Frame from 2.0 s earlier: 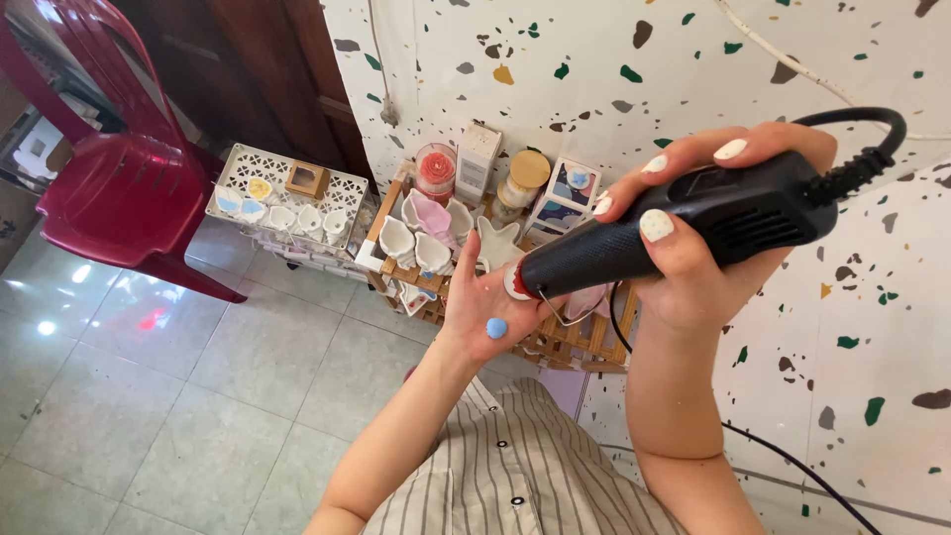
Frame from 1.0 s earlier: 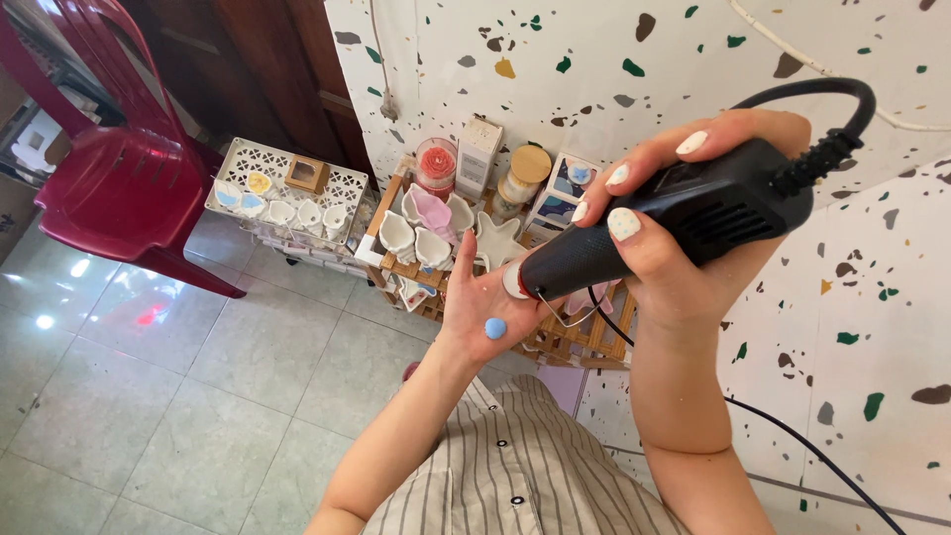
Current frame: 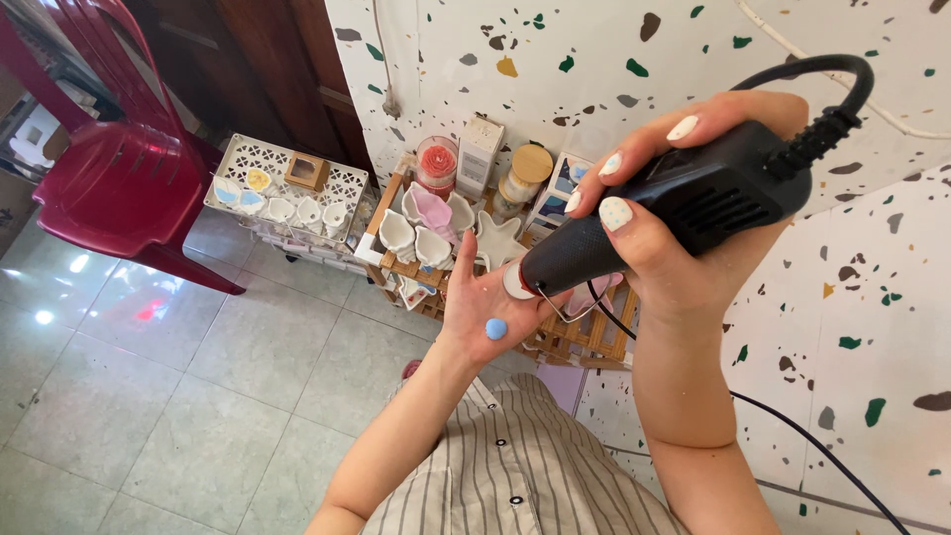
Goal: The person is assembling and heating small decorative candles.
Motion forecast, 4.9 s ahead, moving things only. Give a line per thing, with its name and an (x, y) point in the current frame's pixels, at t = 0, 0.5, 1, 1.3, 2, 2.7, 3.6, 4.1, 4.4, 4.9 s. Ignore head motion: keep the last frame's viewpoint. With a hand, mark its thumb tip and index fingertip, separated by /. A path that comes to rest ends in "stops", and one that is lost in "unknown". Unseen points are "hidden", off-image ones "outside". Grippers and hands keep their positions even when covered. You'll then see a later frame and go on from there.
black hot air gun: (666, 210) (665, 210) (653, 208) (649, 207) (632, 198) (641, 182) (627, 186) (629, 189) stops
left hand: (464, 229)/(561, 241) (464, 229)/(561, 240) (465, 229)/(560, 239) (466, 230)/(557, 236) (462, 229)/(556, 228) (456, 228)/(556, 233) (448, 224)/(550, 225) stops
right hand: (623, 197)/(693, 151) (619, 195)/(692, 146) (595, 192)/(668, 146) (590, 188)/(657, 143) (574, 181)/(636, 132) (592, 163)/(649, 113) (571, 164)/(629, 121) (573, 168)/(635, 121) (574, 173)/(636, 126) (574, 174)/(641, 127)

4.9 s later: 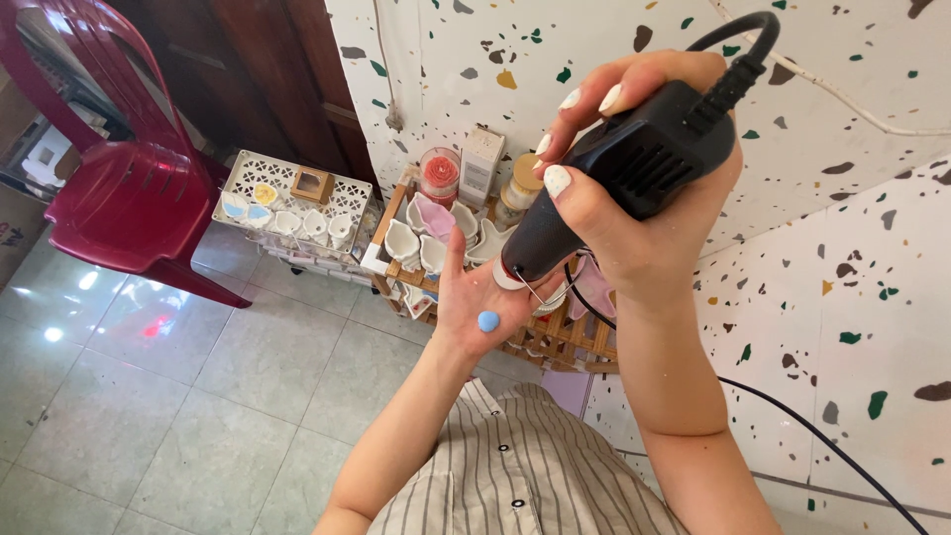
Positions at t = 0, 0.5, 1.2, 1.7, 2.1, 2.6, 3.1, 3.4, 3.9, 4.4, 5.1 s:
black hot air gun: (618, 180) (621, 178) (754, 188) (697, 296) (653, 317) (625, 303) stops
white tealight candle: (508, 276) (510, 276) (516, 274) (503, 277) (511, 282) (501, 280) (506, 286) (508, 289) (508, 289) (504, 289) (509, 296)
blue wax shell: (487, 321) (489, 321) (492, 322) (480, 327) (488, 332) (492, 332) (523, 297) (516, 295) (509, 295) (504, 295) (511, 302)
left hand: (447, 223)/(550, 224) (450, 224)/(552, 225) (458, 226)/(558, 231) (444, 227)/(545, 231) (449, 230)/(552, 230) (428, 248)/(523, 223) (433, 250)/(533, 230) (437, 250)/(540, 231) stops
right hand: (560, 164)/(621, 116) (559, 162)/(623, 115) (729, 164)/(822, 111) (717, 294)/(740, 297) (648, 356)/(640, 349) (496, 351)/(508, 317) (523, 315)/(529, 287) (523, 312)/(523, 283) (509, 327)/(516, 288) (505, 325)/(506, 288) (505, 320)/(555, 251)

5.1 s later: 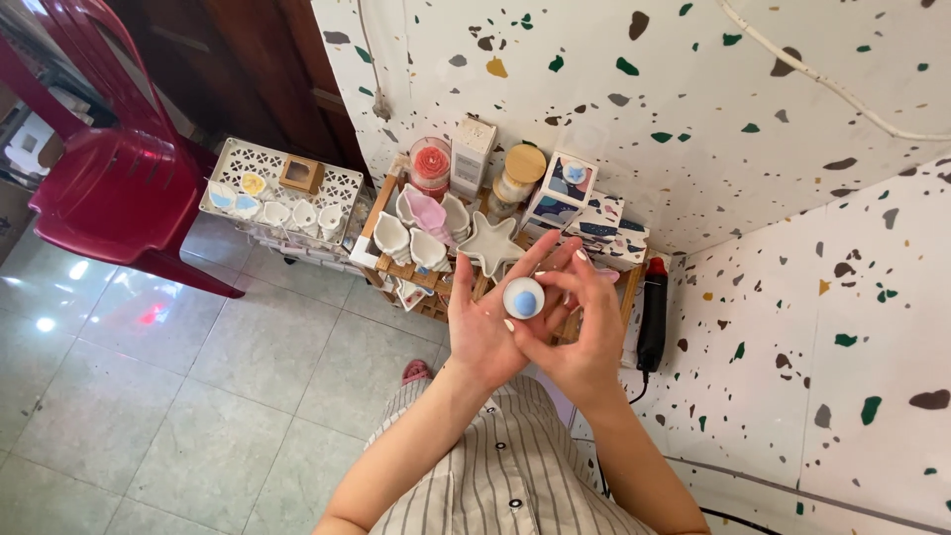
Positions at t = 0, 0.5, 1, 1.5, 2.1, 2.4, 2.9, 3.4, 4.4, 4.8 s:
white tealight candle: (523, 297) (520, 296) (471, 323) (403, 375) outside outside outside outside outside outside
blue wax shell: (525, 303) (522, 300) (473, 325) (406, 376) outside outside outside outside hidden hidden
white tealight with blue decoration: (575, 174) (575, 174) (596, 181) (518, 239) (122, 487) outside outside outside outside outside
left hand: (454, 251)/(555, 234) (514, 299)/(519, 283) (473, 323)/(472, 311) (401, 374)/(401, 364) outside outside outside outside outside outside
right hand: (516, 320)/(578, 256) (521, 320)/(560, 234) (581, 199)/(603, 182) (519, 254)/(516, 222) (212, 422)/(186, 412) (64, 532)/(44, 532) outside outside outside outside

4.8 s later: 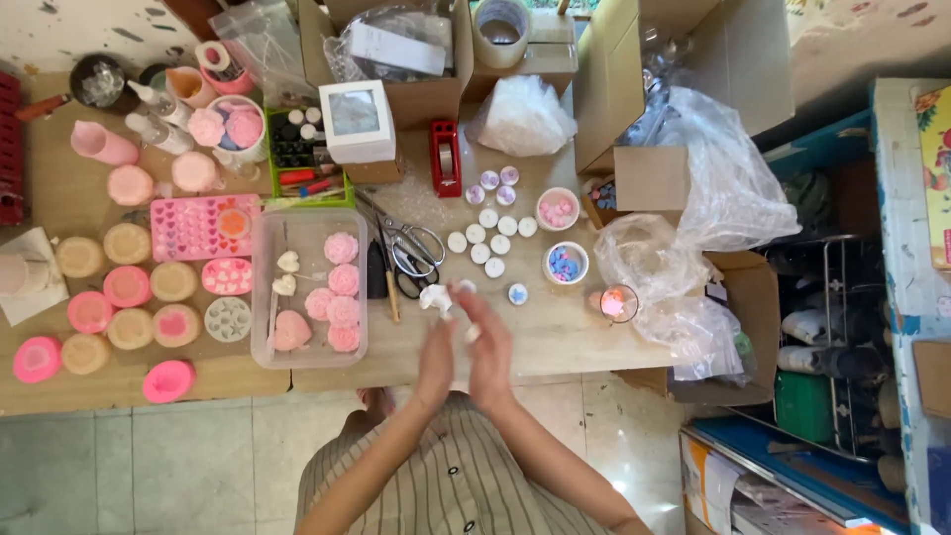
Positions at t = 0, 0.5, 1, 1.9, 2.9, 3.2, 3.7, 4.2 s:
small blue wax conch: hidden hidden hidden (518, 292) (524, 338) (517, 352) (495, 315) (495, 300)
left hand: (449, 325)/(456, 322) (366, 299)/(373, 301) (367, 298)/(372, 291) (514, 291)/(528, 289) (519, 329)/(517, 327) (516, 337)/(522, 335) (481, 306)/(495, 304) (464, 292)/(486, 294)
right hand: (481, 327)/(459, 301) (566, 289)/(570, 277) (552, 265)/(558, 254) (537, 307)/(546, 291) (534, 334)/(526, 335) (560, 319)/(560, 326) (563, 259)/(567, 251) (571, 256)/(574, 252)

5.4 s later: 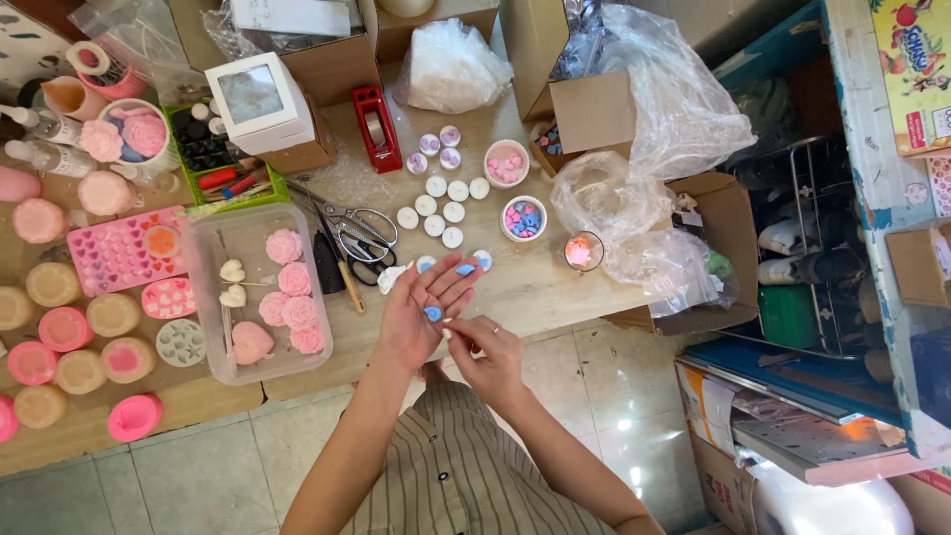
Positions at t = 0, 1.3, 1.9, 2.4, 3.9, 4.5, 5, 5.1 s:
small blue wax conch: (465, 269) (354, 276) (431, 289) (496, 394) outside outside outside outside
blue wax spiral shell: (432, 314) (334, 331) (394, 330) (442, 405) outside outside outside outside
white tealight candle: (453, 238) (449, 235) (466, 271) (475, 395) outside outside outside outside
left hand: (412, 263)/(457, 257) (315, 292)/(346, 273) (389, 286)/(423, 274) (453, 348)/(496, 371) outside outside outside outside
right hand: (451, 330)/(449, 319) (439, 247)/(453, 224) (461, 292)/(470, 249) (465, 427)/(472, 390) outside outside outside outside

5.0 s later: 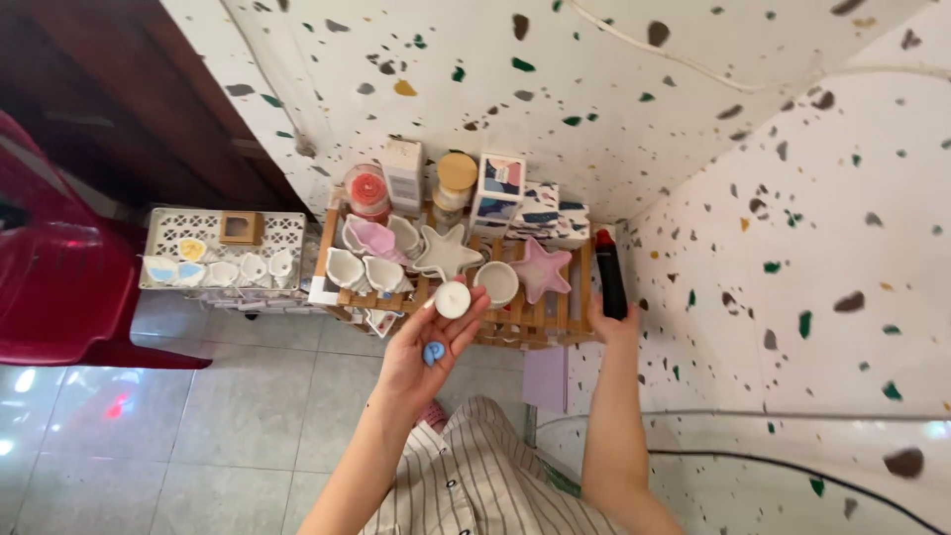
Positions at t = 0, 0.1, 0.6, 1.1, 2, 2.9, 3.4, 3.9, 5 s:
black hot air gun: (611, 276) (617, 275) (662, 270) (708, 259) (661, 269) (654, 263) (652, 256) (654, 257) (606, 212)
white tealight candle: (452, 300) (453, 299) (456, 292) (478, 296) (472, 291) (469, 290) (467, 289) (469, 289) (475, 295)
left hand: (431, 305)/(462, 284) (429, 299)/(462, 280) (429, 291)/(462, 283) (425, 288)/(486, 284) (406, 283)/(478, 280) (402, 284)/(473, 278) (401, 283)/(473, 277) (402, 282)/(473, 277) (410, 284)/(484, 283)
right hand: (633, 301)/(604, 302) (642, 305)/(619, 303) (701, 281)/(698, 281) (833, 247)/(800, 205) (736, 276)/(735, 216) (730, 258)/(717, 207) (725, 244)/(723, 201) (727, 247)/(721, 203) (620, 192)/(635, 152)

